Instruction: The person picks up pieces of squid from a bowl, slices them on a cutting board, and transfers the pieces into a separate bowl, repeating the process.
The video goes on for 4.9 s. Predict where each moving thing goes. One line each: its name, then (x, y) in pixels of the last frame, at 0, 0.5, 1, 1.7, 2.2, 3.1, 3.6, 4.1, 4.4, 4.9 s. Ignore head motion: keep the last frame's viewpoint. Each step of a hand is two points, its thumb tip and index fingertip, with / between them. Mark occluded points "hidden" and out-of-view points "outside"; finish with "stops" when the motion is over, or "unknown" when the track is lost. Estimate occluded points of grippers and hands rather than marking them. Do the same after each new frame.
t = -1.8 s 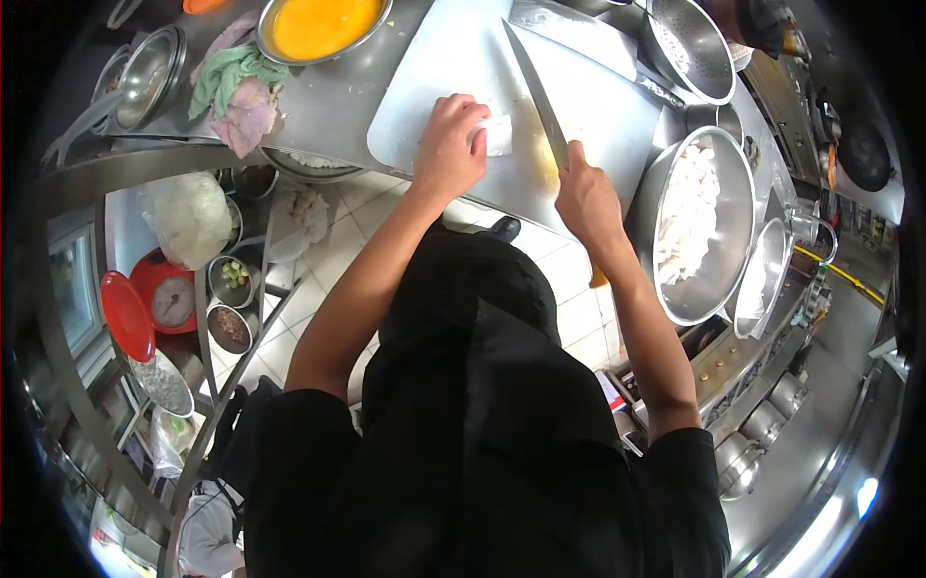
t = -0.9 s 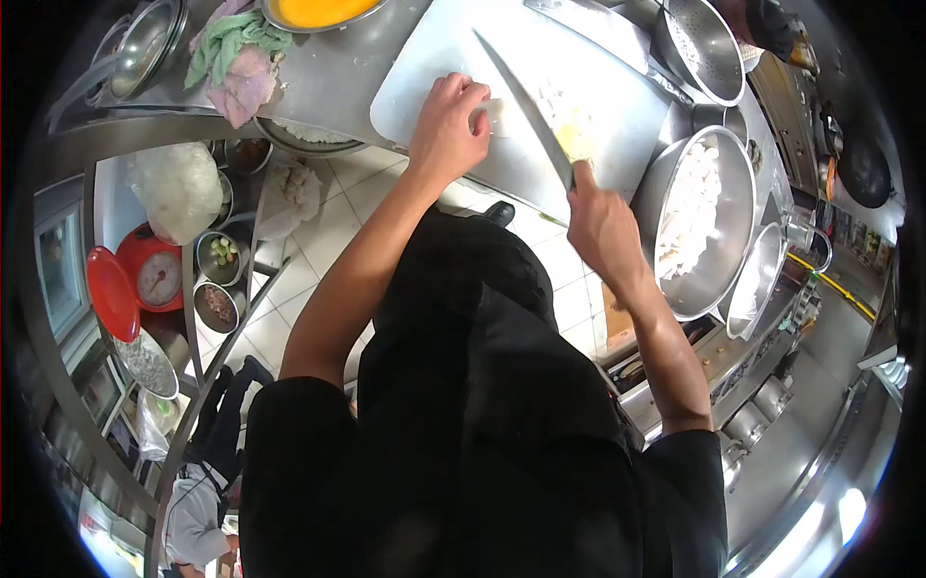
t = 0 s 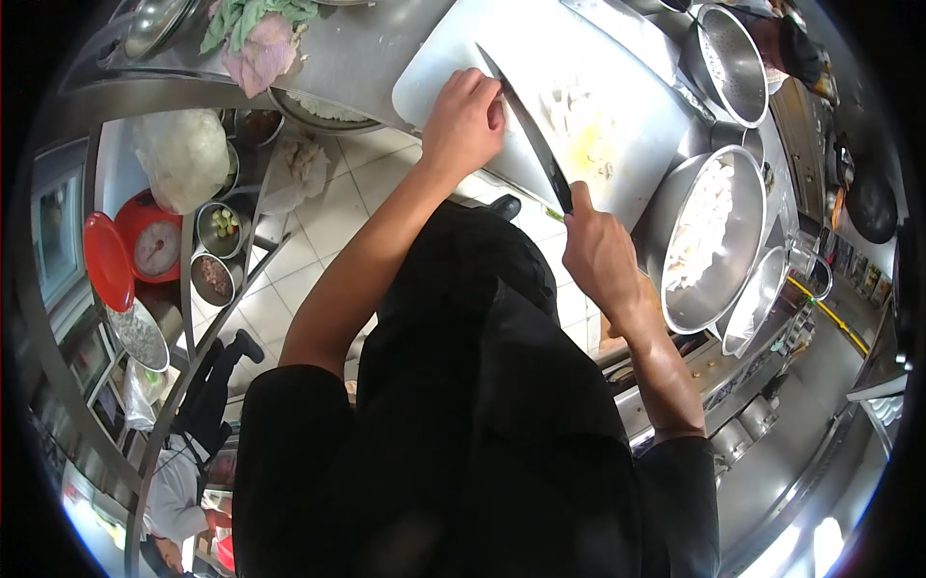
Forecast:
long knife with yellow handle: (551, 168) (588, 128) (714, 257) (749, 329) (734, 324) (720, 334) (715, 348) (708, 330) (717, 312) (602, 218)
white squid piece: (506, 116) (547, 109) (591, 121) (741, 221) hidden hidden hidden hidden hidden hidden
white squid piece: hidden hidden hidden hidden hidden hidden (722, 281) (793, 284) (652, 153) (550, 121)
left hand: (495, 102)/(498, 90) (505, 118)/(514, 85) (595, 124)/(609, 102) (732, 226)/(742, 201) (586, 112)/(594, 98) (784, 313)/(785, 302) (724, 280)/(722, 270) (793, 289)/(801, 274) (658, 157)/(666, 138) (541, 118)/(554, 104)
right hand: (578, 217)/(578, 196) (593, 169)/(600, 142) (698, 290)/(703, 273) (735, 351)/(737, 337) (723, 352)/(729, 331) (704, 359)/(711, 349) (696, 374)/(706, 361) (699, 356)/(703, 346) (699, 340)/(707, 320) (608, 263)/(619, 245)

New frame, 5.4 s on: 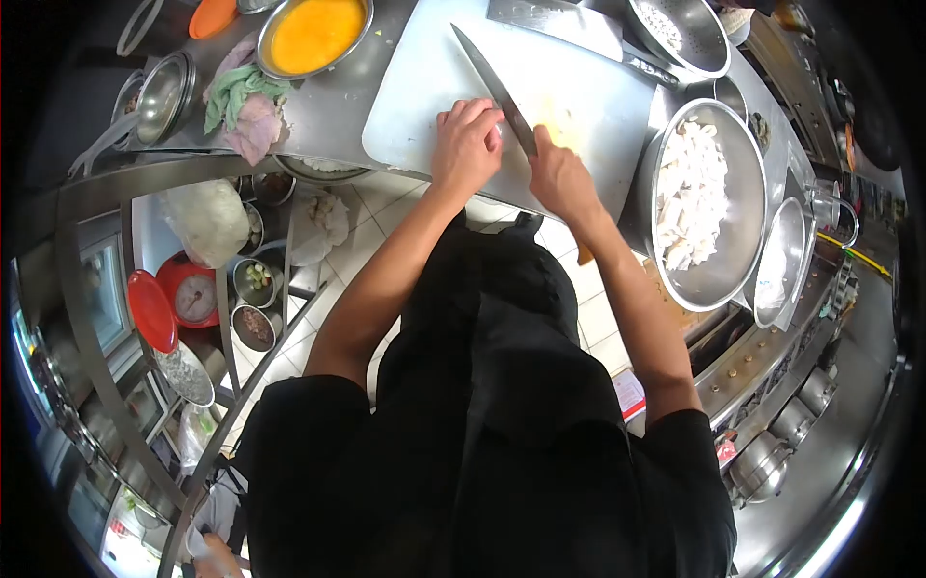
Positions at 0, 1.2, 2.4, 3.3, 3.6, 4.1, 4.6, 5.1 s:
long knife with yellow handle: (522, 133) (532, 164) (509, 171) (507, 168) (498, 150) (573, 233) (669, 268) (707, 278)
white squid piece: (496, 134) (481, 139) (463, 144) (455, 138) (454, 137) (456, 125) (510, 106) (511, 120)
left hand: (492, 128)/(499, 114) (473, 131)/(477, 114) (456, 139)/(458, 124) (452, 140)/(457, 122) (451, 142)/(453, 130) (444, 135)/(452, 110) (495, 116)/(534, 98) (492, 115)/(524, 101)
right hand: (538, 158)/(541, 144) (551, 193)/(552, 170) (534, 199)/(531, 180) (533, 202)/(539, 186) (532, 183)/(531, 166) (604, 271)/(605, 246) (673, 312)/(683, 282) (710, 314)/(715, 289)

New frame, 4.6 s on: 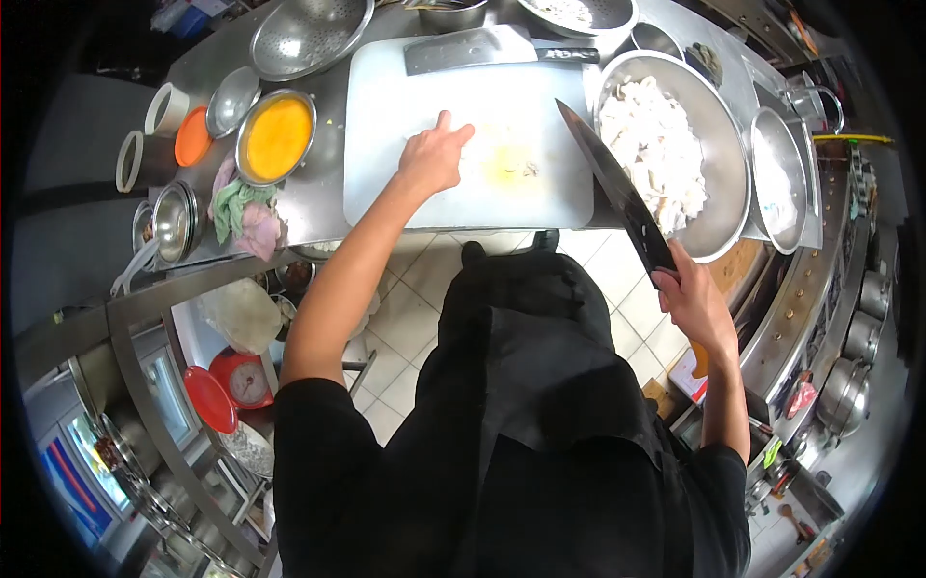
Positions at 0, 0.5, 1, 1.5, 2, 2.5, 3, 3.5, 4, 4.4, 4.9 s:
long knife with yellow handle: (644, 231) (693, 225) (750, 231) (747, 226) (777, 249) (816, 263) (817, 253) (816, 243) (780, 214) (663, 191) (529, 204)
white squid piece: (451, 144) (458, 156) (449, 166) (622, 112) hidden hidden hidden hidden hidden hidden hidden
white squid tube: hidden hidden hidden hidden hidden hidden (769, 184) (794, 172) (608, 75) (429, 166) (423, 169)
left hand: (442, 159)/(469, 130) (439, 159)/(462, 136) (439, 170)/(441, 147) (624, 132)/(614, 92) (712, 132)/(720, 133) (765, 190)/(768, 173) (770, 183)/(766, 170) (795, 187)/(787, 158) (589, 67)/(600, 61) (404, 166)/(405, 157) (438, 161)/(437, 141)
right hand: (663, 272)/(665, 238) (711, 259)/(708, 232) (763, 266)/(757, 242) (756, 261)/(756, 235) (782, 287)/(785, 278) (815, 293)/(818, 272) (816, 282)/(817, 264) (815, 275)/(814, 259) (783, 261)/(782, 239) (679, 255)/(678, 222) (559, 238)/(553, 211)

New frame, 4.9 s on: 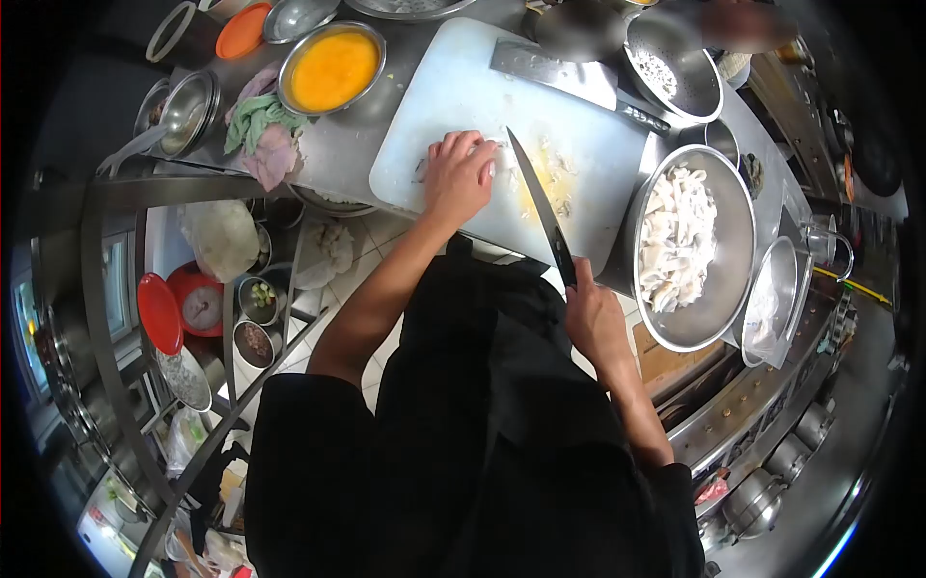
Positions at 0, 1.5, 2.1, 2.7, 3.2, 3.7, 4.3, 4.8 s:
long knife with yellow handle: (558, 246) (522, 162) (489, 162) (493, 186) (509, 193) (480, 160) (453, 168) (638, 187)
white squid tube: (470, 168) (471, 164) (469, 171) (460, 174) (452, 169) (443, 172) (445, 181) (512, 157)
left hand: (488, 166)/(496, 147) (467, 164)/(469, 147) (463, 166)/(466, 150) (457, 171)/(460, 158) (445, 177)/(448, 160) (440, 180)/(438, 162) (441, 185)/(439, 168) (479, 166)/(530, 123)
right hand: (573, 287)/(577, 261) (538, 191)/(539, 176) (515, 191)/(512, 175) (525, 221)/(517, 202) (540, 232)/(534, 208) (497, 186)/(498, 165) (475, 197)/(474, 173) (634, 222)/(642, 193)

